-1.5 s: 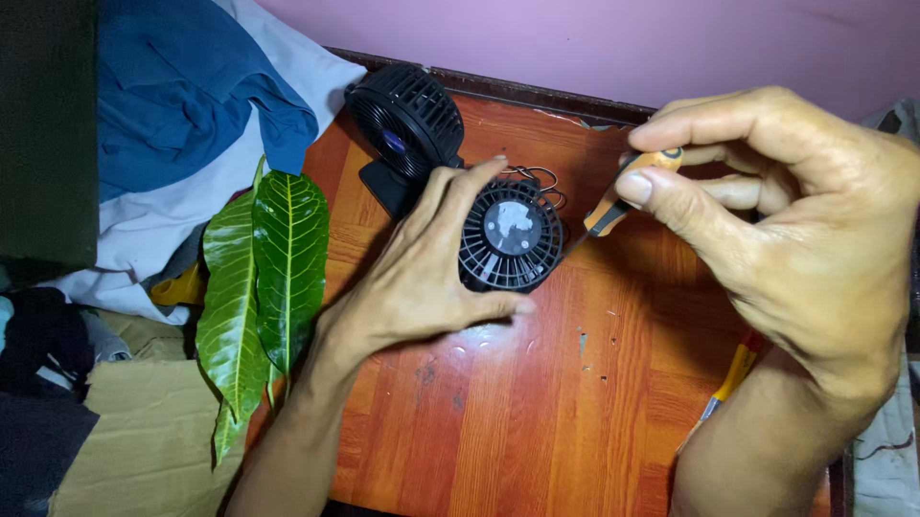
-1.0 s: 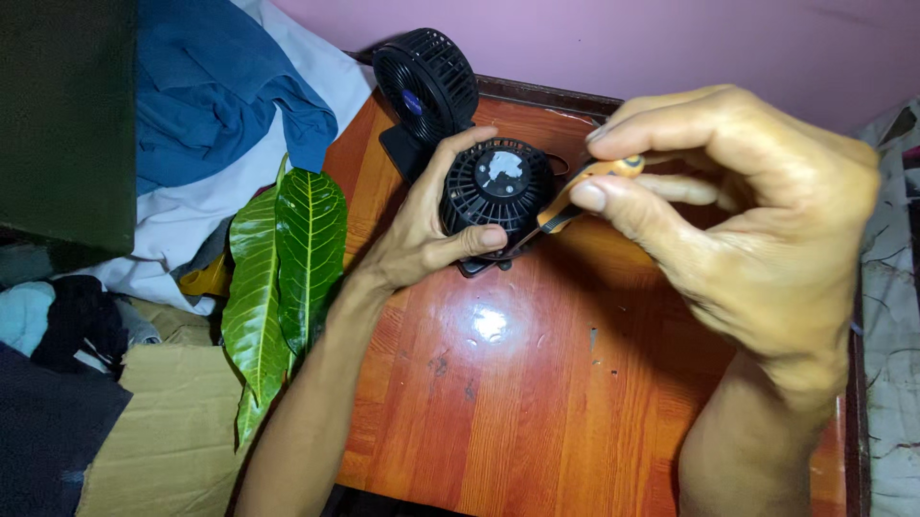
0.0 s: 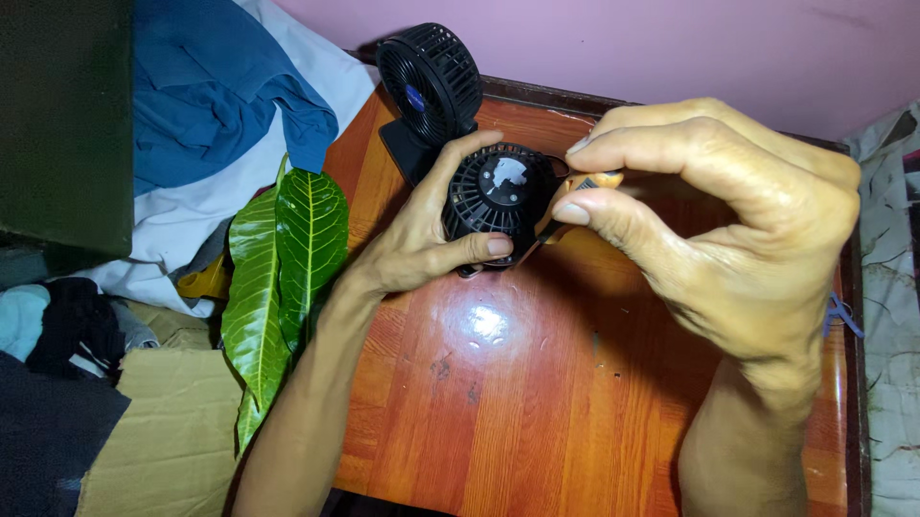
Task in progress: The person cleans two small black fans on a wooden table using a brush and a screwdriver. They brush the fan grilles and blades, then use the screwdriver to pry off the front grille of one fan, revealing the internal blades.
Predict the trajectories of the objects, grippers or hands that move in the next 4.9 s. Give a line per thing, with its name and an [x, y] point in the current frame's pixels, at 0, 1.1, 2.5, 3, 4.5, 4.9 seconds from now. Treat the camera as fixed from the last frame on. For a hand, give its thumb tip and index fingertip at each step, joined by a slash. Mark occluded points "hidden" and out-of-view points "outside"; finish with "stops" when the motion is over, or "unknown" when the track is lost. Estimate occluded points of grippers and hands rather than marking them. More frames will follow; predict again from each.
orange and black screwdriver: [563, 205] [549, 204] [606, 172] [577, 182] [572, 168] [564, 173]
left hand: [511, 254]/[501, 137] [512, 258]/[501, 137] [496, 182]/[500, 132] [497, 178]/[503, 130] stops
right hand: [564, 190]/[594, 154] [537, 192]/[558, 156] [636, 136]/[664, 96] [597, 150]/[616, 116] [558, 150]/[595, 68] [589, 150]/[581, 106]

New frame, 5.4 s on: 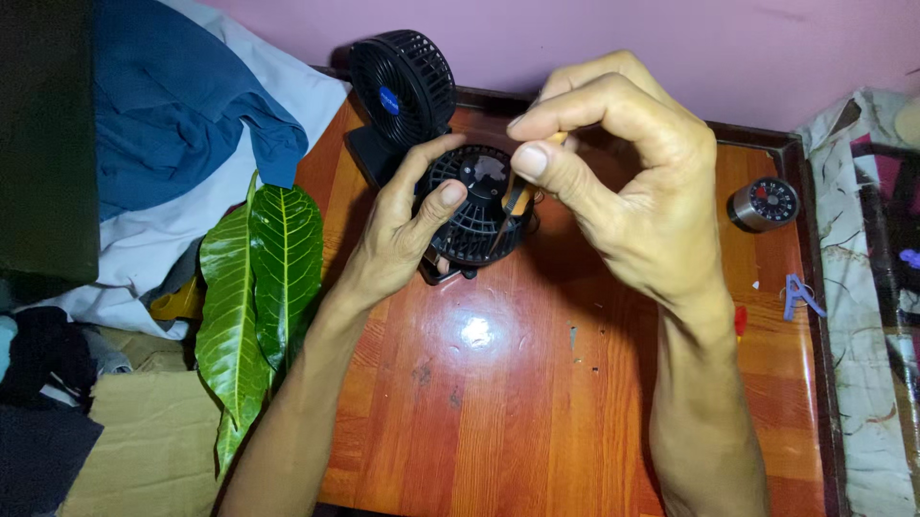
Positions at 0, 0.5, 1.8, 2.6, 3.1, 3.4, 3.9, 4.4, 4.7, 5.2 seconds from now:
orange and black screwdriver: [520, 191] [518, 166] [512, 185] [513, 187] [552, 178] [541, 173] [546, 163] [554, 174] [540, 171] [534, 169]
left hand: [458, 184]/[463, 142] [458, 184]/[462, 144] [456, 184]/[461, 147] [463, 188]/[444, 146] [509, 231]/[526, 201] [524, 220]/[523, 207] [536, 225]/[521, 214] [540, 225]/[525, 219] [542, 224]/[518, 218] [544, 228]/[532, 209]
right hand: [524, 147]/[526, 119] [550, 139]/[538, 104] [520, 142]/[516, 108] [532, 154]/[503, 133] [576, 143]/[549, 116] [554, 149]/[542, 115] [540, 160]/[536, 110] [559, 134]/[552, 109] [548, 149]/[541, 108] [533, 176]/[534, 120]

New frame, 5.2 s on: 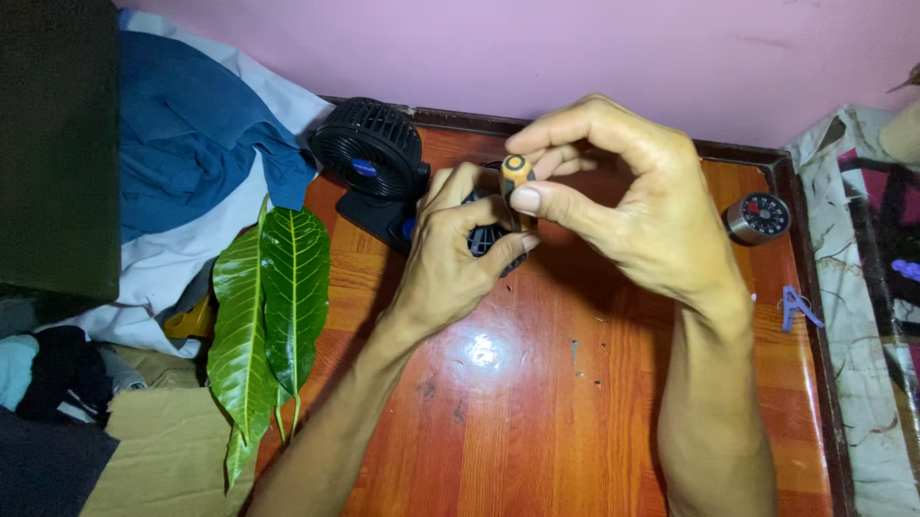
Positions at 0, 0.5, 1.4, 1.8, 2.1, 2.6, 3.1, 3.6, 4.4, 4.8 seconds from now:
black twin-head mini fan: [486, 223] [485, 208] [448, 229] [425, 236] [436, 226] [414, 229] [421, 221] [429, 229] [434, 229] [404, 236]
orange and black screwdriver: [517, 188] [547, 170] [538, 184] [547, 176] [519, 222] [496, 228] [498, 230] [505, 226] [582, 152] [553, 165]
left hand: [535, 243]/[523, 225] [529, 256]/[449, 158] [466, 296]/[447, 181] [449, 312]/[407, 171] [473, 263]/[420, 178] [433, 227]/[396, 193] [457, 270]/[405, 179] [428, 287]/[401, 193] [403, 226]/[408, 198] [367, 188]/[393, 204]
right hand: [517, 195]/[516, 143] [535, 176]/[542, 123] [529, 181]/[557, 141] [542, 169]/[559, 130] [484, 263]/[489, 214] [467, 264]/[473, 248] [469, 267]/[461, 237] [473, 264]/[461, 228] [549, 147]/[563, 145] [532, 179]/[543, 137]

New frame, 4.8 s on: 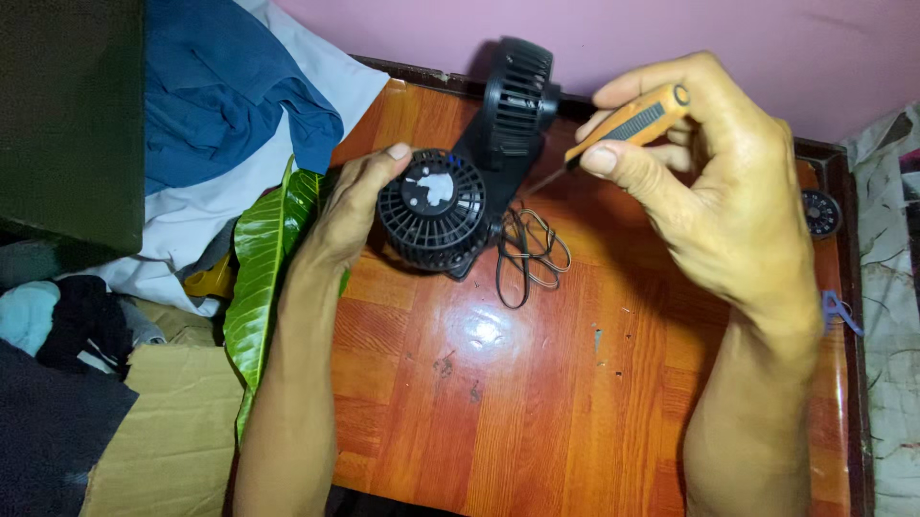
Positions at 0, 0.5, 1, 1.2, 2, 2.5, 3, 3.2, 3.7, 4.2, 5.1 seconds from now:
black twin-head mini fan: [433, 204] [434, 217] [435, 217] [437, 218] [441, 219] [438, 215] [437, 215] [438, 218] [435, 214] [436, 216] [450, 220]
orange and black screwdriver: [615, 132] [568, 157] [560, 159] [555, 159] [522, 160] [517, 165] [521, 171] [529, 166] [528, 159] [549, 163] [577, 167]
left hand: [400, 150]/[424, 170] [410, 166]/[449, 169] [413, 166]/[450, 170] [412, 168]/[450, 171] [419, 168]/[453, 172] [413, 160]/[444, 166] [411, 163]/[440, 169] [413, 162]/[448, 168] [410, 161]/[439, 169] [411, 163]/[441, 167] [480, 281]/[458, 168]
right hand: [591, 147]/[607, 101] [540, 176]/[557, 130] [534, 178]/[552, 139] [528, 179]/[551, 136] [477, 178]/[514, 107] [498, 182]/[518, 114] [505, 173]/[508, 126] [510, 156]/[523, 118] [531, 153]/[523, 116] [474, 183]/[476, 168] [554, 183]/[556, 142]

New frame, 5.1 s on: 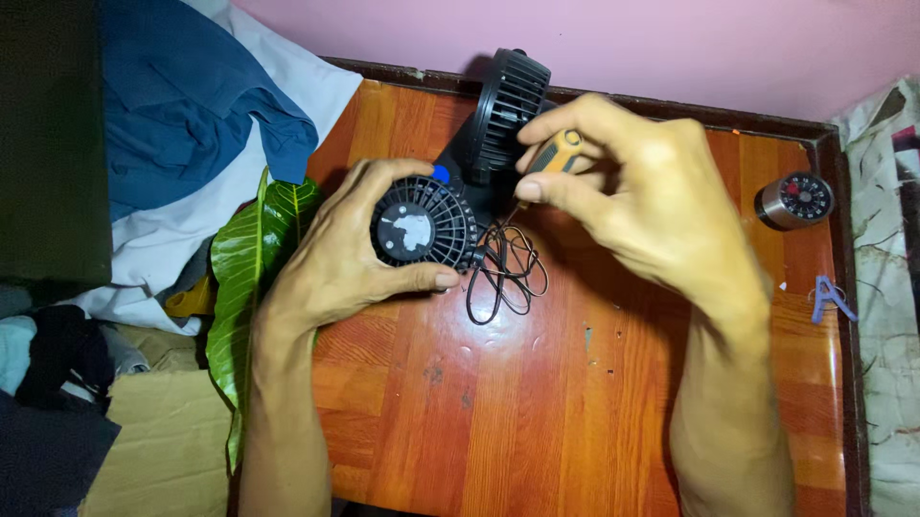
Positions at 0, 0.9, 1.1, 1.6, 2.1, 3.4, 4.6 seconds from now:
orange and black screwdriver: [546, 165] [524, 161] [525, 165] [507, 189] [480, 200] [497, 164] [492, 169]
left hand: [457, 287]/[428, 172] [453, 278]/[426, 171] [454, 278]/[427, 171] [454, 273]/[421, 169] [456, 249]/[426, 165] [465, 241]/[426, 157] [467, 240]/[422, 157]
right hand: [524, 183]/[523, 140] [493, 180]/[508, 121] [496, 184]/[511, 128] [483, 220]/[498, 159] [455, 234]/[467, 160] [521, 140]/[498, 104] [477, 168]/[476, 116]

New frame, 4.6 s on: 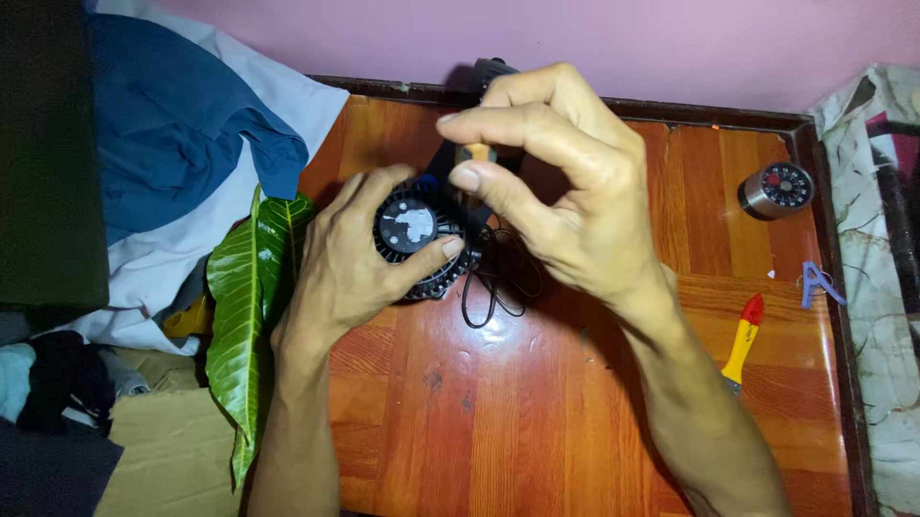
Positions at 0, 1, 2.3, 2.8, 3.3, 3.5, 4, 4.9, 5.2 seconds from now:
black twin-head mini fan: [418, 231] [417, 232] [417, 232] [418, 233] [416, 231] [419, 232] [435, 241] [431, 243] [434, 251]
orange and black screwdriver: [476, 175] [480, 176] [507, 335] stops
left hand: [456, 246]/[409, 167] [454, 250]/[412, 174] [451, 249]/[409, 169] [452, 248]/[410, 172] [450, 247]/[405, 170] [460, 272]/[409, 166] [404, 182]/[392, 166] [410, 203]/[418, 173] [408, 197]/[434, 192]
right hand: [457, 175]/[452, 126] [485, 141]/[476, 114] [523, 168]/[487, 161] [486, 228]/[484, 232] [480, 230]/[484, 237] [510, 226]/[517, 234] [468, 304]/[443, 177] [453, 194]/[449, 182] [444, 272]/[428, 179]

